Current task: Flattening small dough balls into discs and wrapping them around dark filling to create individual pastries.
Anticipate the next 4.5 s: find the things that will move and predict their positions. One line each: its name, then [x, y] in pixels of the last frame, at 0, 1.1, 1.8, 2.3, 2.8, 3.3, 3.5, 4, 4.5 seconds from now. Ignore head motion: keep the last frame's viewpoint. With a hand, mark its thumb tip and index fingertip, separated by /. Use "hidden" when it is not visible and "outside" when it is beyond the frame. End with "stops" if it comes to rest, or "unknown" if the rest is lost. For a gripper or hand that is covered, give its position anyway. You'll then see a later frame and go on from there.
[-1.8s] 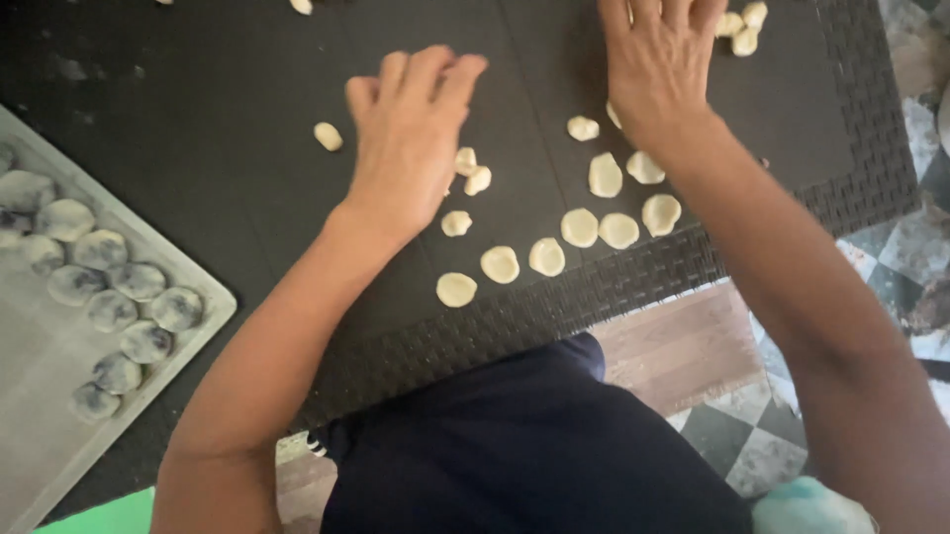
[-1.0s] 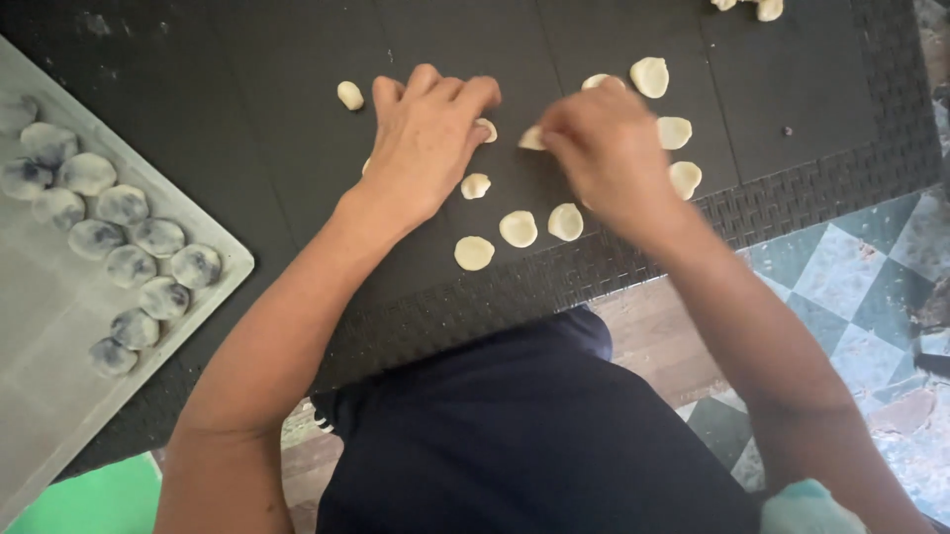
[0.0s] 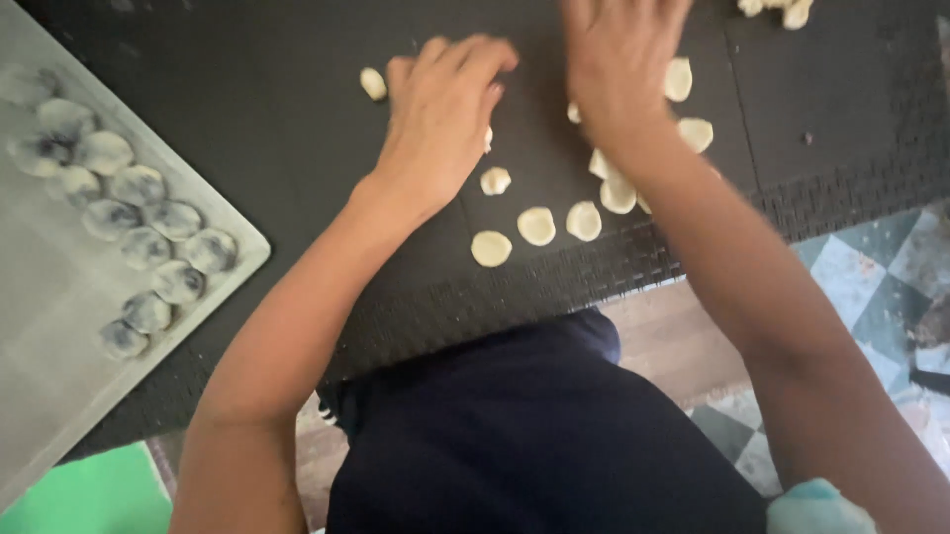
small dough piece: [494, 181] [550, 190] [537, 195] [526, 199] stops
small dough piece: [487, 139] [536, 118] stops
small dough piece: [436, 164] [436, 164] [435, 165] [480, 179] stops
small dough piece: [443, 139] [443, 139] [443, 139] [485, 135] [469, 141] hidden hidden hidden hidden
small dough piece: [392, 155] [392, 155] [392, 155] [392, 155] [386, 155] hidden hidden hidden [422, 173]
left hand: [487, 92]/[510, 73] [521, 184]/[536, 182] [415, 161]/[405, 157] [453, 179]/[455, 178] [357, 157]/[363, 129] [381, 168]/[379, 169] [413, 165]/[394, 137] [384, 141]/[391, 151] [383, 164]/[387, 154]
right hand: [609, 13]/outside [534, 25]/[514, 11] [496, 95]/[487, 85] [480, 118]/[481, 121] [463, 51]/[425, 7] [404, 133]/[410, 93] [429, 112]/[406, 102] [439, 101]/[435, 105] [415, 45]/[385, 16]

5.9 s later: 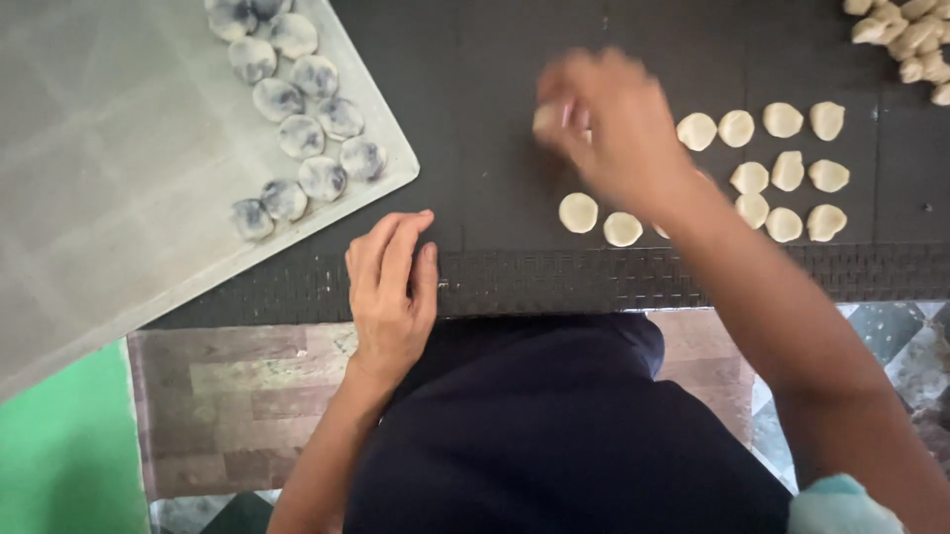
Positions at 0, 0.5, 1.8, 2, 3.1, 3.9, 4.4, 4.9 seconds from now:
small dough piece: [546, 122] [520, 213] [529, 207] stops
small dough piece: hidden hidden hidden hidden outside [489, 66] stops
left hand: [424, 245]/[428, 222] [432, 248]/[432, 223] [532, 98]/[531, 94] [536, 120]/[539, 97] outside [428, 18]/outside unknown
right hand: [546, 124]/[550, 116] [499, 120]/[485, 97] [576, 72]/[584, 68] outside unknown

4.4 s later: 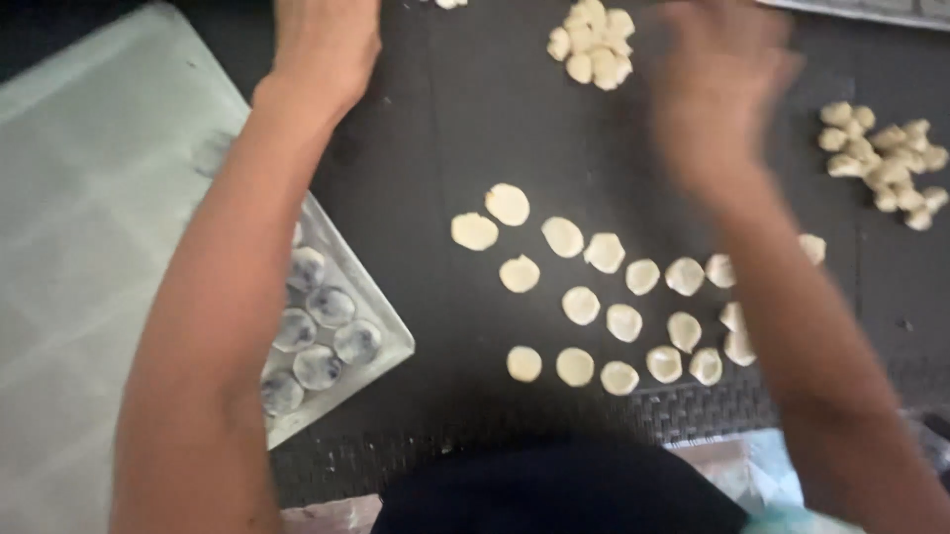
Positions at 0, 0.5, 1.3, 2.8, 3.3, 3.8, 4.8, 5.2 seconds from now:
small dough piece: hidden [397, 107] [465, 331] hidden hidden hidden [472, 334] [472, 334]
clump of dark filling balls: hidden hidden hidden hidden hidden outside [750, 23] [640, 290]
right hand: [685, 75]/[673, 11] [583, 184]/[598, 171] [416, 220]/[377, 205] [799, 10]/[801, 17] [804, 8]/[807, 19] outside/[820, 13] [714, 64]/[733, 3] [650, 330]/[667, 278]

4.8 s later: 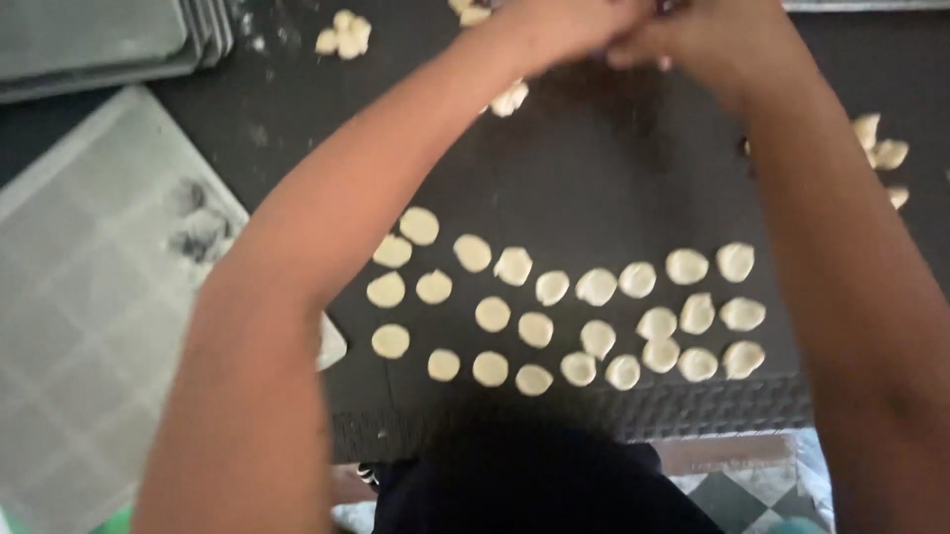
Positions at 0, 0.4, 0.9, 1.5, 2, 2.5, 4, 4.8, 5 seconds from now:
clump of dark filling balls: [653, 15] [527, 302] [464, 331] [464, 331] [464, 331] [464, 331] [464, 331] [503, 324] [504, 321]
dark filling ball: hidden hidden [578, 298] [471, 257] stops
dark filling ball: hidden hidden hidden hidden [450, 347] [420, 376] [390, 248] stops
dark filling ball: hidden hidden hidden hidden hidden [401, 403] [385, 291] stops
left hand: [629, 27]/[617, 23] [513, 326]/[505, 300] [424, 383]/[453, 369] [386, 240]/[408, 226] [441, 386]/[422, 356] [377, 426]/[375, 404] [430, 387]/[423, 376] [490, 275]/[491, 274] [496, 266]/[497, 261]
right hand: [611, 65]/outside [531, 341]/[535, 294] [570, 327]/[574, 300] [468, 267]/[462, 257] [421, 297]/[425, 285] [431, 318]/[438, 319] [468, 389]/[467, 384] [517, 329]/[507, 313] [509, 333]/[501, 314]

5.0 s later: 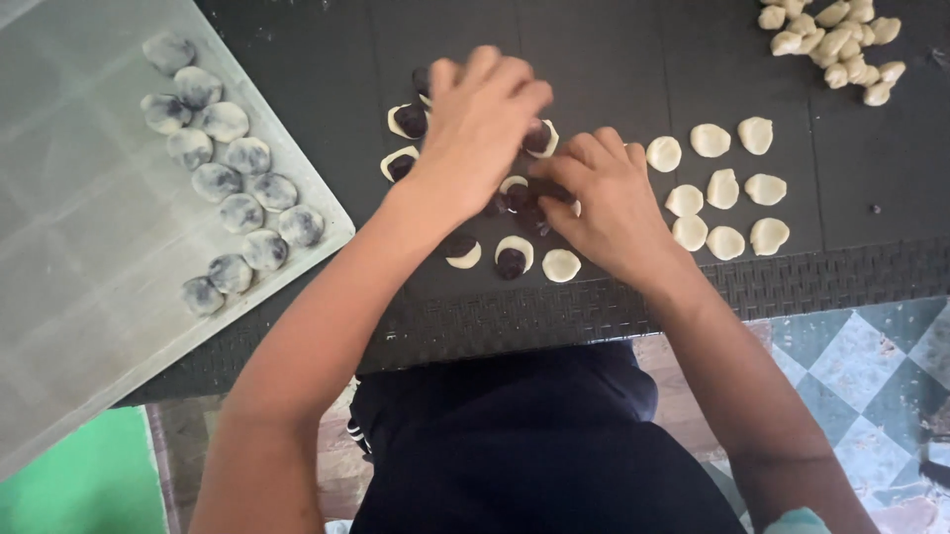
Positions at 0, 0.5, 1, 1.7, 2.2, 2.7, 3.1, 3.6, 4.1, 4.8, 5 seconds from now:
dark filling ball: hidden [581, 153] [617, 163] [628, 164] stops
dark filling ball: hidden hidden hidden hidden [540, 206] [588, 214] [579, 210] [610, 220] [560, 270] stops
left hand: [530, 122]/[532, 113] [493, 214]/[493, 190] [515, 175]/[517, 158] [541, 170]/[556, 168] [521, 216]/[535, 182] [566, 220]/[581, 195] [557, 207]/[555, 204] [552, 204]/[561, 207] [517, 282]/[518, 253] [500, 265]/[509, 268] [498, 250]/[519, 255]
right hand: [544, 198]/[535, 174] [593, 166]/[600, 146] [602, 156]/[608, 140] [633, 223]/[643, 215] [541, 220]/[549, 201] [609, 222]/[606, 212] [569, 218]/[578, 195] [617, 224]/[616, 209] [558, 274]/[557, 257] [588, 246]/[587, 222] [626, 229]/[626, 206]

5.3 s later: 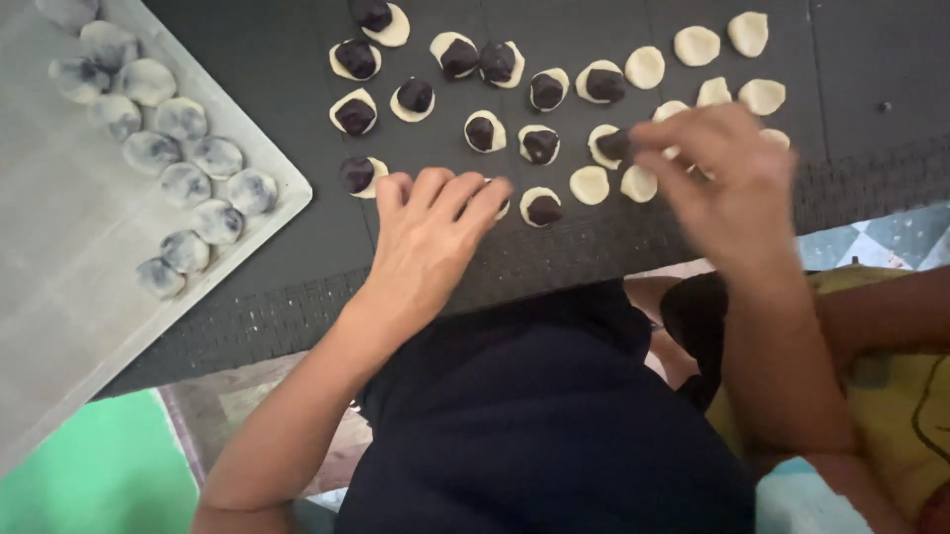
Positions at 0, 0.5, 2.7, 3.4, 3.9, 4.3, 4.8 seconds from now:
handful of dark filling balls: hidden hidden hidden outside outside [688, 51] [730, 31]
left hand: [476, 195]/[500, 194] [452, 217]/[477, 207] unknown
right hand: [637, 151]/[634, 135] [618, 144]/[615, 126] outside outside outside [841, 146]/[857, 101] [879, 62]/[888, 38]

